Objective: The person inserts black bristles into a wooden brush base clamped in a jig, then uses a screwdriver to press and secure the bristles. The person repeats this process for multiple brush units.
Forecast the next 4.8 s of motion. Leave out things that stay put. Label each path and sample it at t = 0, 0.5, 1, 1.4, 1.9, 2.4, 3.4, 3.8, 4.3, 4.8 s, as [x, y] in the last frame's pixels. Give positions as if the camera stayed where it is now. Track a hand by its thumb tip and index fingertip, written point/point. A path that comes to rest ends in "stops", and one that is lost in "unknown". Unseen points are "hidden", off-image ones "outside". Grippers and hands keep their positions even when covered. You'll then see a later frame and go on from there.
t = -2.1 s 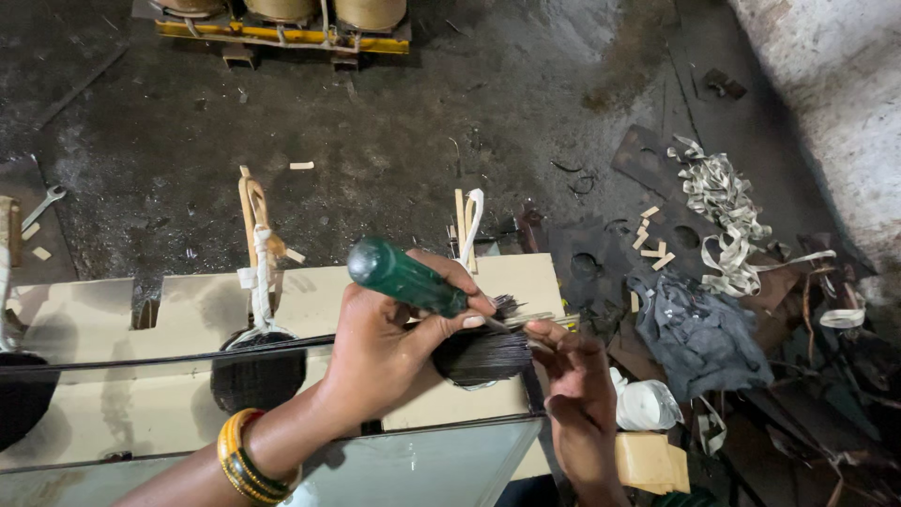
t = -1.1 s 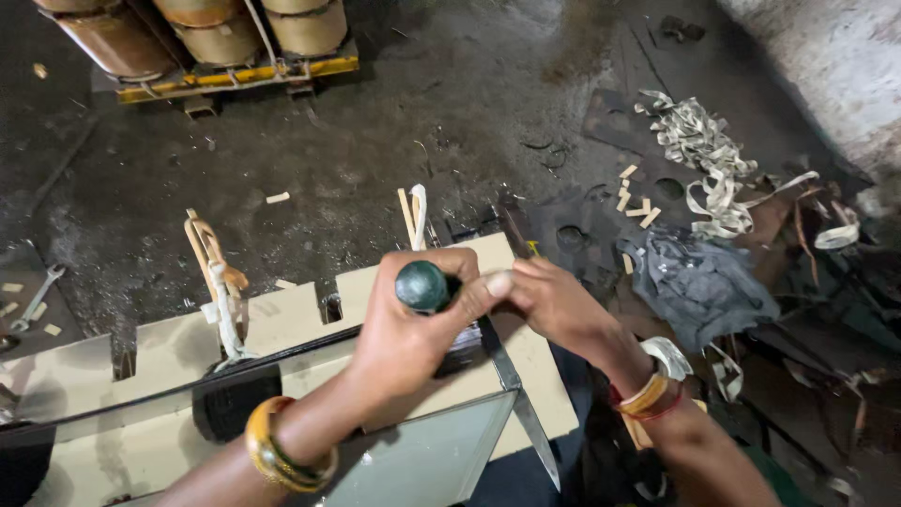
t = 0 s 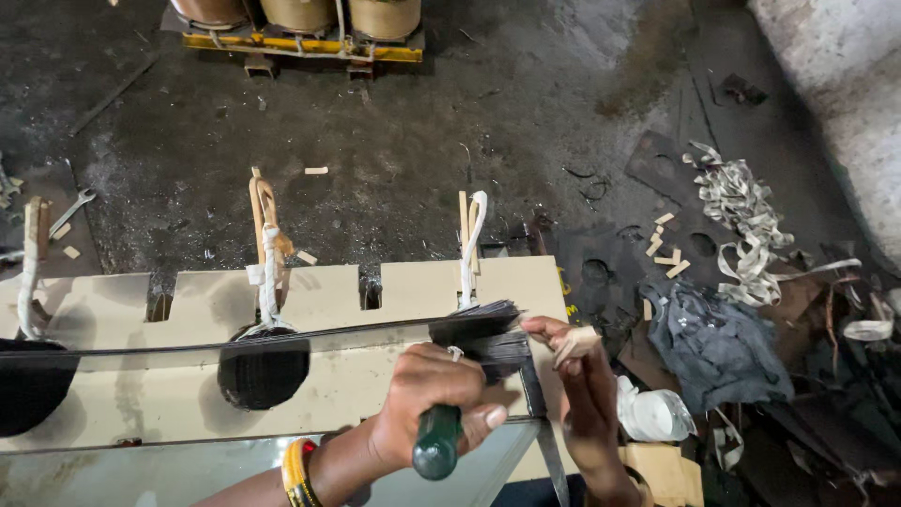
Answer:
green-handled screwdriver: [439, 425] [433, 369] [445, 316] [512, 315] [513, 375] [294, 264] [273, 321] stops
bunch of long grey metal sheets: [225, 468] [225, 468] [225, 468] [225, 468] [225, 468] [225, 468] [216, 506] outside outside outside
bundle of thin wooden spacer strips: [574, 344] [558, 326] [565, 312] [579, 323] [536, 320] [521, 341] stops
left hand: [498, 412]/[445, 417] [498, 360]/[452, 373] [509, 298]/[483, 331] [551, 316]/[526, 343] [556, 341]/[527, 364] [363, 262]/[342, 226] outside/[374, 462] outside/[368, 472] [202, 462]/[210, 423] [183, 505]/[169, 485]
right hand: [568, 358]/[552, 347] [559, 339]/[532, 314] [562, 328]/[538, 304] [578, 343]/[557, 322] [557, 327]/[548, 308] [561, 353]/[561, 318] [570, 464]/[570, 454] [562, 472]/[595, 443] [546, 463]/[557, 444] [595, 481]/[623, 443]

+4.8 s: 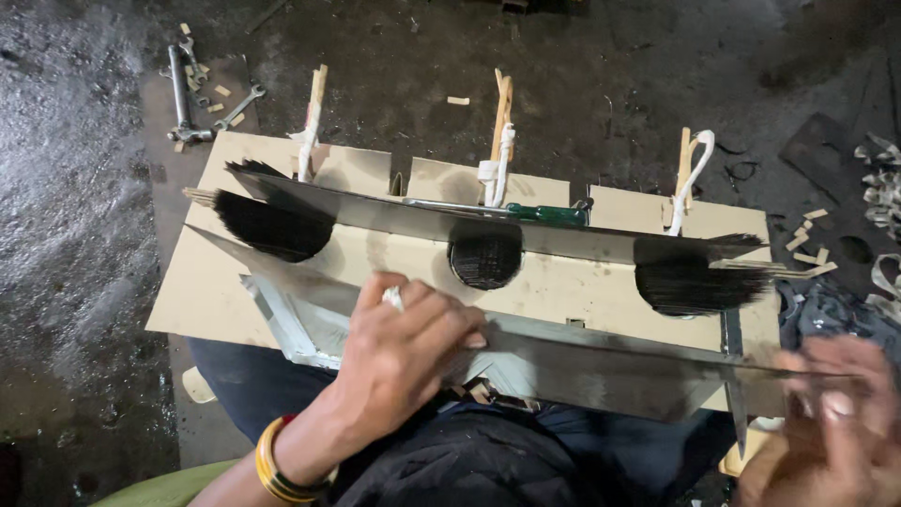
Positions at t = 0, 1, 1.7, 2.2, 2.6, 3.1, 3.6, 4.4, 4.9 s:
bunch of long grey metal sheets: [507, 352] [469, 229] [471, 221] [471, 224] [475, 224] [472, 222] stops
left hand: [475, 340]/[467, 320] [431, 224]/[422, 207] [437, 220]/[427, 209] [437, 227]/[432, 212] [434, 226]/[432, 205] [424, 225]/[414, 211] [417, 223]/[406, 218] [413, 231]/[413, 216] [413, 231]/[407, 217]
right hand: [826, 399]/[857, 372] [607, 259]/[603, 229] [602, 248]/[597, 216] [590, 251]/[598, 222] [590, 246]/[612, 236] [580, 248]/[596, 236] [584, 240]/[588, 230] stops

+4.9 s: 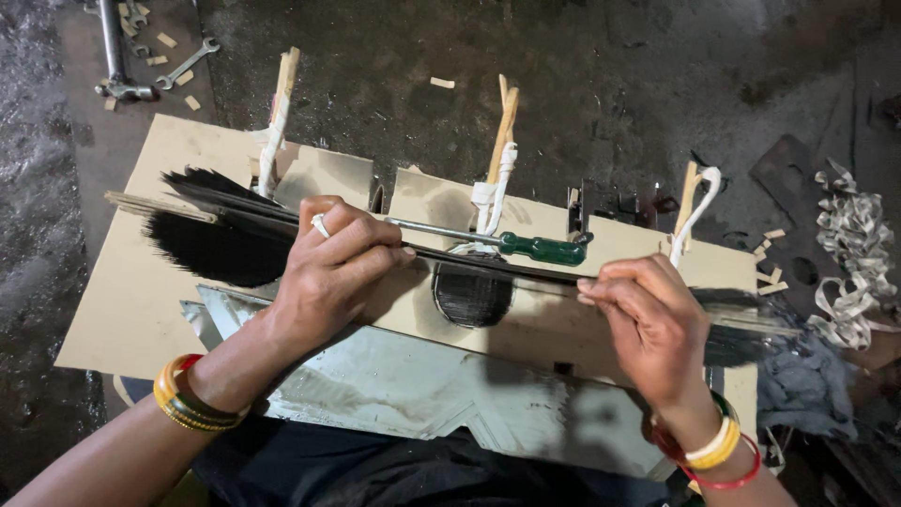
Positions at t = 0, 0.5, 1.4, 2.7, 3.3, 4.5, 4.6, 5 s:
bunch of long grey metal sheets: [476, 265] [469, 259] [470, 269] [466, 270] [466, 266] [464, 266] [459, 256] [456, 255]
left hand: [409, 268]/[404, 256] [412, 267]/[403, 257] [403, 268]/[403, 258] [418, 278]/[409, 255] [416, 276]/[405, 271] [300, 257]/[313, 223] [305, 253]/[315, 219] [300, 248]/[315, 215]

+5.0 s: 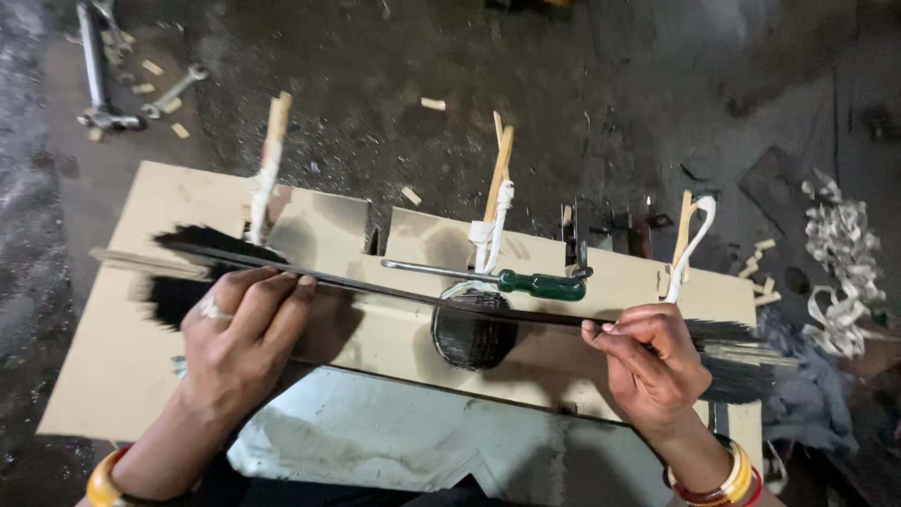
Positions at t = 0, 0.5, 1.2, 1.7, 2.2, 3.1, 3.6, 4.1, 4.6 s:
bunch of long grey metal sheets: [458, 306] [464, 325] [461, 307] [493, 318] [491, 306] [475, 307] [492, 298] [487, 300] [500, 322]
left hand: [295, 307]/[311, 274] [301, 315]/[311, 295] [319, 318]/[321, 286] unknown
right hand: [594, 319]/[599, 326] [858, 302]/[899, 223] [520, 289]/[539, 232] [664, 344]/[671, 326] [671, 350]/[670, 330] [650, 305]/[645, 293] [684, 344]/[679, 324] [677, 338]/[682, 335] [569, 325]/[572, 286]

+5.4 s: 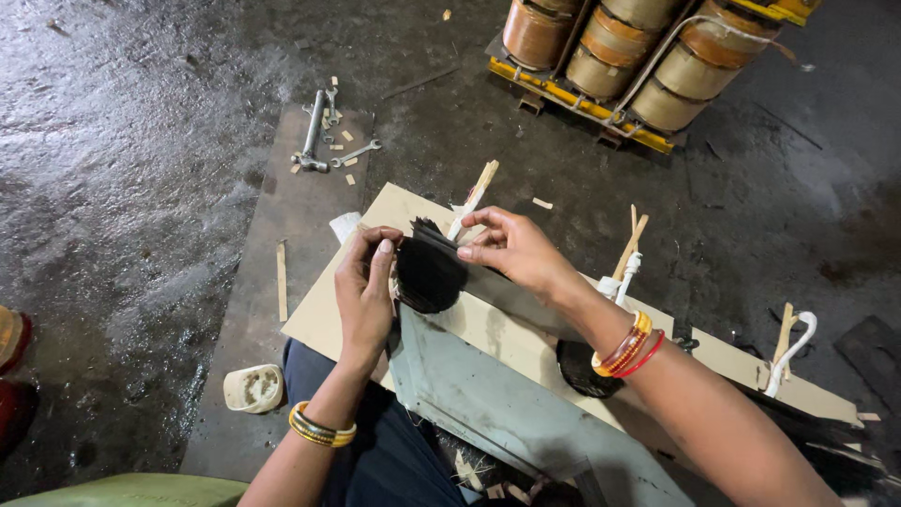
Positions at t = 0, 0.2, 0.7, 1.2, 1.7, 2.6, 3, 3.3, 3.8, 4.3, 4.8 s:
bunch of long grey metal sheets: [570, 327] [566, 328] [593, 328] [578, 313] [574, 314] [569, 320] [573, 317] [573, 324] [570, 327] [572, 321] [582, 328]
left hand: [389, 245]/[398, 238] [391, 241]/[398, 241] [388, 236]/[407, 239] [377, 228]/[395, 236] [356, 223]/[378, 227] [367, 228]/[373, 223] [433, 258]/[441, 240] [443, 277]/[460, 252] [440, 254]/[458, 247] [437, 274]/[456, 243] [391, 257]/[376, 238]
right hand: [462, 256]/[461, 228] [460, 256]/[456, 219] [447, 280]/[448, 264] [597, 355]/[606, 331] [737, 403]/[734, 386] [755, 408]/[761, 401] [754, 411]/[759, 395] [757, 408]/[756, 399] [749, 396]/[752, 395] [747, 401]/[745, 381] [654, 358]/[636, 325]

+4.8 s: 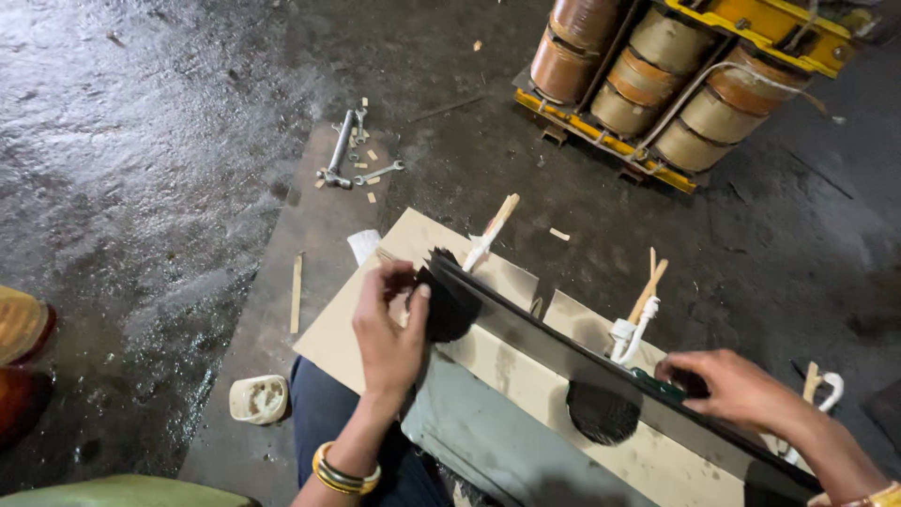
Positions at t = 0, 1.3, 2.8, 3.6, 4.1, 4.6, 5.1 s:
green-handled screwdriver: [645, 377] [563, 202] [465, 255] [551, 283] outside [848, 452] outside
bundle of thin wooden spacer strips: outside outside outside outside outside [812, 502] outside
bundle of thin wooden spacer strips: [390, 259] [390, 259] [223, 155] [423, 269] hidden hidden hidden
left hand: [417, 287]/[404, 267] [425, 289]/[411, 294] [229, 154]/[240, 145] [406, 265]/[416, 263] outside/[713, 458] [854, 500]/[876, 410] outside
right hand: [675, 408]/[657, 371] [594, 207]/[570, 230] [441, 214]/[457, 228] [544, 263]/[543, 268] outside outside outside

